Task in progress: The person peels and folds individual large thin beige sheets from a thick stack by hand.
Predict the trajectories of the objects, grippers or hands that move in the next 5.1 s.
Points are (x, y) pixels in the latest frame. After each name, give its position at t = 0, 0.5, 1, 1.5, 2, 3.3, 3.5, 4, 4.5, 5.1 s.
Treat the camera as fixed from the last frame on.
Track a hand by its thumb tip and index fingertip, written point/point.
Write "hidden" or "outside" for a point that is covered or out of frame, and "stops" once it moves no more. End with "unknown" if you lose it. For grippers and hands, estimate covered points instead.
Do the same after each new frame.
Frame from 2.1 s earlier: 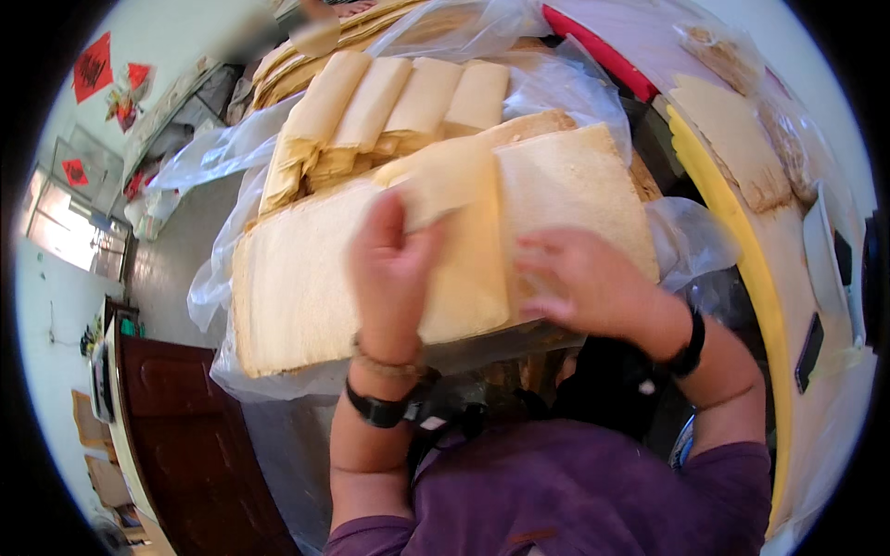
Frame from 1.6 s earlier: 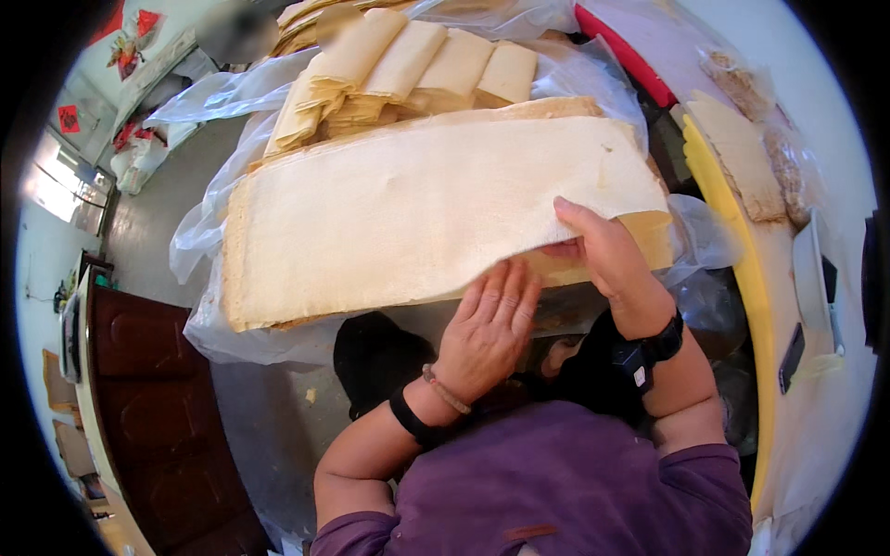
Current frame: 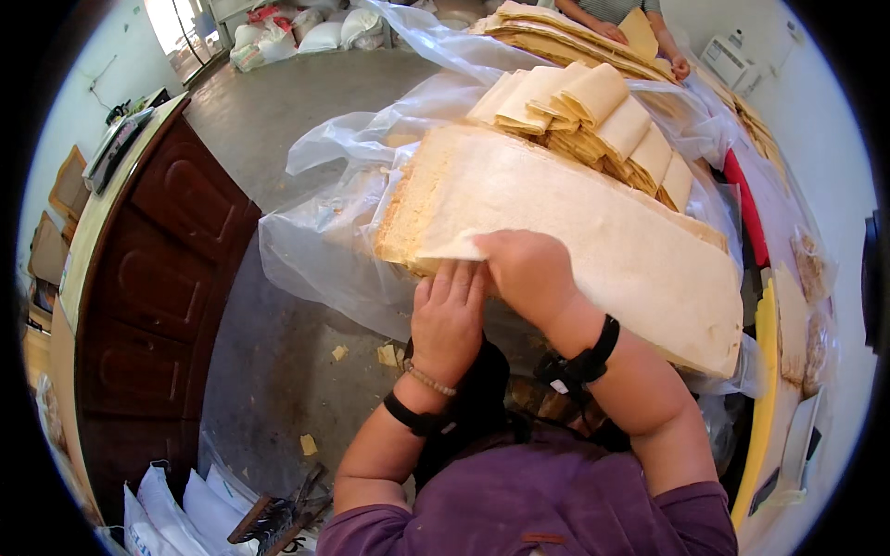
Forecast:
large thin beige sheet: (570, 243) (578, 241) (600, 239) (601, 228) (634, 225) (747, 329) (764, 294) (621, 264) (646, 277) (626, 263)
left hand: (473, 295)/(480, 266) (480, 270)/(479, 250) (489, 214)/(484, 215) (482, 198)/(480, 184) (492, 174)/(492, 161) (658, 273)/(667, 255) (644, 267)/(651, 250) (631, 265)/(638, 245) (631, 261)/(638, 239) (628, 255)/(633, 232)
right hand: (497, 255)/(483, 239) (514, 205)/(514, 203) (555, 190)/(550, 193) (597, 187)/(588, 188) (679, 219)/(662, 208) (822, 374)/(826, 346) (735, 371)/(732, 329) (691, 242)/(694, 215) (708, 260)/(710, 254) (695, 240)/(698, 238)

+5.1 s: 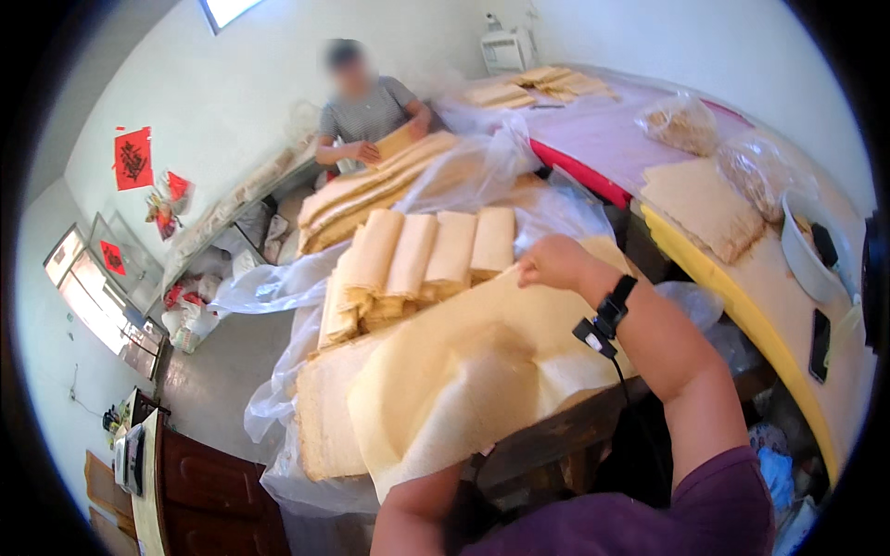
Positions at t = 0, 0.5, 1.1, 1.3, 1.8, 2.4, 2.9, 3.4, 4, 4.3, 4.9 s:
large thin beige sheet: (480, 361) (482, 359) (490, 357) (491, 356) (490, 352) (502, 356) (493, 378) (516, 377) (508, 374) (444, 380) (435, 402)
left hand: (478, 354)/(470, 332) (476, 361)/(468, 340) (476, 364)/(466, 342) (476, 364)/(467, 342) (479, 364)/(468, 341) (479, 352)/(467, 328) (479, 399)/(469, 374) (395, 483)/(406, 462) (405, 461)/(383, 436) (400, 456)/(381, 432) (366, 460)/(386, 447)
right hand: (521, 285)/(527, 277) (521, 290)/(523, 282) (536, 455)/(531, 441) (535, 463)/(528, 450) (552, 432)/(552, 420) (539, 411)/(540, 383) (612, 339)/(593, 340) (669, 316)/(652, 310) (667, 254)/(653, 255) (460, 379)/(444, 348) (467, 429)/(453, 391)

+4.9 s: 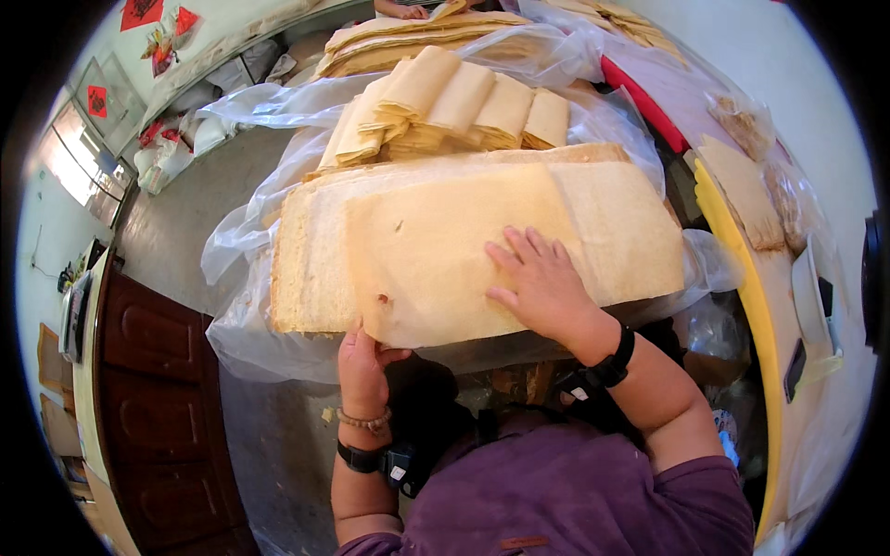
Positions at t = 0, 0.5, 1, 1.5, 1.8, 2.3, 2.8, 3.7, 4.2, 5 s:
large thin beige sheet: (459, 253) (459, 238) (590, 160) (516, 286) (512, 253) (508, 246) (511, 241) (502, 257) (510, 197) (514, 92)
left hand: (353, 311)/(378, 298) (370, 216)/(363, 189) (547, 193)/(600, 159) (454, 367)/(461, 345) (432, 287)/(425, 252) (503, 309)/(507, 249) (457, 304)/(471, 269) (508, 303)/(501, 249) (445, 200)/(468, 177) (528, 121)/(520, 111)
right hand: (487, 295)/(484, 246) (540, 252)/(544, 214) (625, 258)/(644, 223) (587, 323)/(570, 301) (581, 292)/(575, 280) (572, 275)/(594, 232) (584, 285)/(577, 263) (529, 263)/(528, 222) (597, 234)/(604, 207) (630, 223)/(629, 202)

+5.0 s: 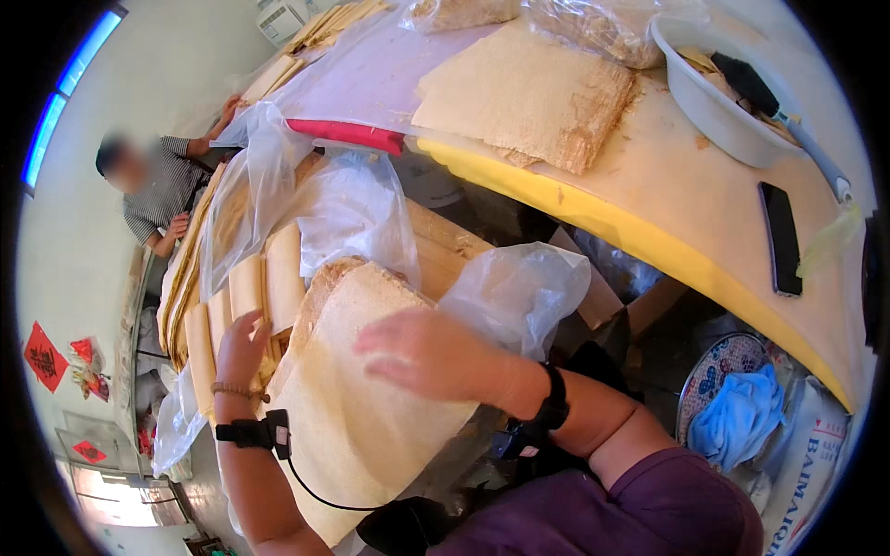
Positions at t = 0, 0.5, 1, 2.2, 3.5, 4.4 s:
large thin beige sheet: (248, 292) (246, 315) stops
small tan ragged-edged sheet: (521, 95) (533, 87) (558, 74) outside (588, 174) (588, 174)
left hand: (268, 322)/(261, 312) (522, 164)/(538, 118) (525, 81)/(514, 78) (385, 9)/(390, 13) (366, 476)/(343, 449) (332, 501)/(317, 486)
right hand: (378, 383)/(364, 353) (656, 193)/(637, 169) (646, 177)/(622, 155) (575, 180)/(571, 150) (496, 341)/(492, 307) (496, 354)/(492, 335)

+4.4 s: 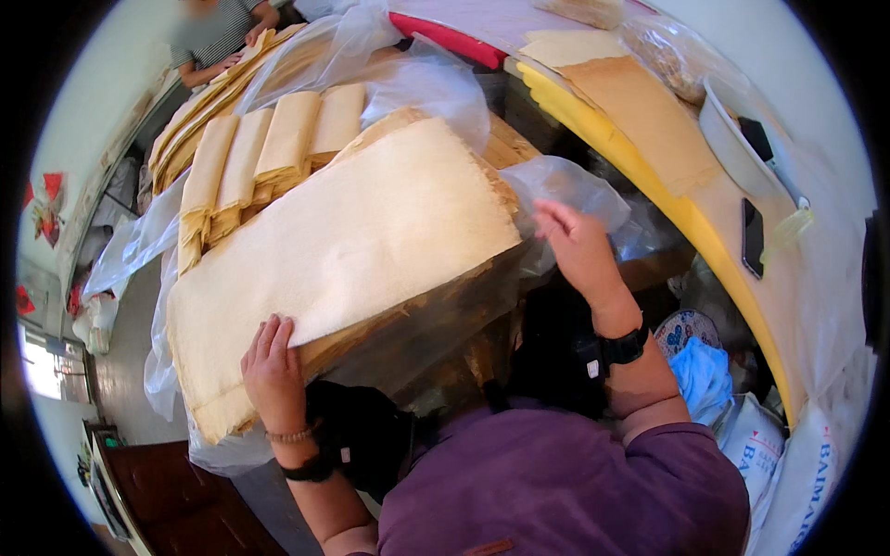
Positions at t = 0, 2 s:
large thin beige sheet: (348, 257) (329, 256)
left hand: (293, 348)/(286, 322) (460, 250)/(461, 247)
right hand: (539, 218)/(533, 209) (485, 237)/(482, 226)

